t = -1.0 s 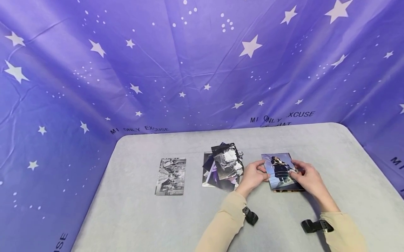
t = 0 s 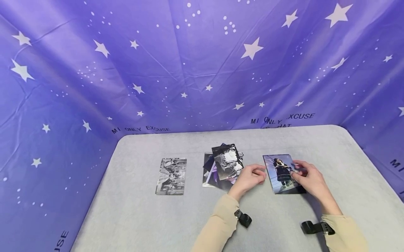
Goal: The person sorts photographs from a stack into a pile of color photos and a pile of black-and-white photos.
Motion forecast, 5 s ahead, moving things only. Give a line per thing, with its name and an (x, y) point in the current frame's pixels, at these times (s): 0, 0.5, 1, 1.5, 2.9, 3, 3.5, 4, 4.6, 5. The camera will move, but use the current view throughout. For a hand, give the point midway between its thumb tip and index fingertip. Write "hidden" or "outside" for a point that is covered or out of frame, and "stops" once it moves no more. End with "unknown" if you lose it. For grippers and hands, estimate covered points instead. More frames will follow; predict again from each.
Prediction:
dark black-and-white photo: (228, 162) (228, 162) (228, 162) (228, 162) (226, 163) (226, 163) (223, 165) (218, 168) (211, 169) (204, 171)
left hand: (269, 175) (263, 174) (252, 174) (232, 170) (213, 164) (212, 165) (211, 166) (206, 169) (199, 170) (192, 172)
right hand: (297, 168) (291, 167) (277, 167) (259, 166) (244, 162) (243, 163) (240, 165) (234, 166) (226, 166) (218, 167)

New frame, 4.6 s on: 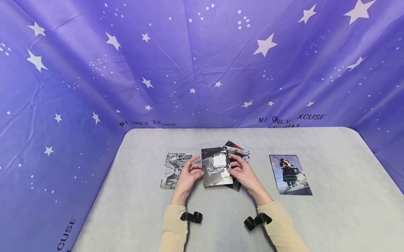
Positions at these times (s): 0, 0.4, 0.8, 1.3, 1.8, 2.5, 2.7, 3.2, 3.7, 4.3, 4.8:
dark black-and-white photo: (217, 167) (209, 168) (200, 170) (191, 173) (183, 173) (176, 173) stops
left hand: (204, 166) (197, 168) (188, 169) (180, 172) (172, 173) (166, 172) (165, 172) (164, 171) (163, 171) (172, 171) (180, 171)
right hand: (231, 164) (224, 165) (215, 167) (206, 171) (197, 171) (191, 171) (191, 170) (193, 170) (201, 169) (213, 169) (223, 168)

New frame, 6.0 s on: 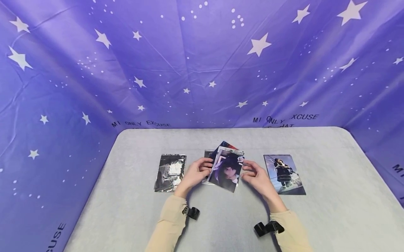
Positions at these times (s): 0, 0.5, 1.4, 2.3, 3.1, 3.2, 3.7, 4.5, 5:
purple portrait photo: (226, 170) (227, 170) (228, 172) (233, 174) (246, 175) (249, 175) (258, 176) (273, 176) (282, 176)
left hand: (214, 167) (217, 167) (218, 169) (222, 170) (234, 171) (237, 171) (246, 171) (262, 172) (271, 172)
right hand: (246, 170) (245, 170) (246, 168) (249, 170) (262, 172) (264, 172) (274, 172) (290, 172) (299, 173)

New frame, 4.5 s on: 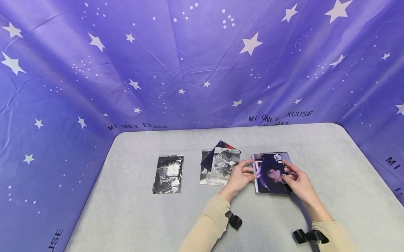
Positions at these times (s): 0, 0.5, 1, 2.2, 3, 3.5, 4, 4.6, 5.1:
purple portrait photo: (270, 174) (279, 173) stops
left hand: (259, 170) (268, 170) (270, 169) (264, 169) (242, 169) (224, 166) (210, 161) (209, 160) (206, 161)
right hand: (286, 169) (295, 169) (296, 170) (287, 168) (267, 170) (254, 169) (245, 165) (242, 165) (238, 163)

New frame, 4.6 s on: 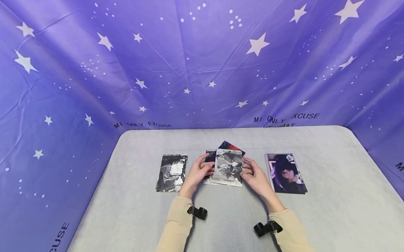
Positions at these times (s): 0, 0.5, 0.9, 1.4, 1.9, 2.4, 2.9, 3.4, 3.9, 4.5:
light black-and-white photo: (228, 167) (225, 166) (218, 167) (208, 169) (197, 170) (187, 172) (179, 174) (173, 174) stops
left hand: (213, 160) (210, 161) (204, 163) (194, 167) (185, 168) (176, 170) (168, 172) (162, 173) stops
right hand: (246, 166) (242, 164) (234, 165) (223, 166) (213, 167) (202, 169) (194, 169) (188, 170) stops

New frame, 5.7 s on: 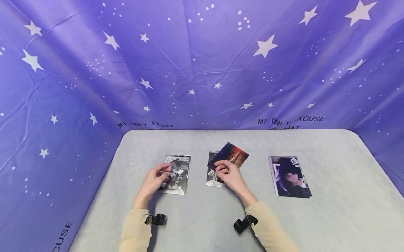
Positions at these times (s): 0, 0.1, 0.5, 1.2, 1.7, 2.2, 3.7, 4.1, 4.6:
red and blue sunset photo: (228, 160) (228, 160) (228, 160) (228, 160) (228, 160) (228, 162) (240, 165) (247, 165) (255, 168)
left hand: (172, 171) (174, 170) (184, 169) (202, 170) (210, 159) (218, 155) (229, 161) (236, 160) (244, 163)
right hand: (219, 170) (221, 170) (231, 169) (244, 169) (247, 168) (246, 166) (258, 163) (263, 163) (272, 165)

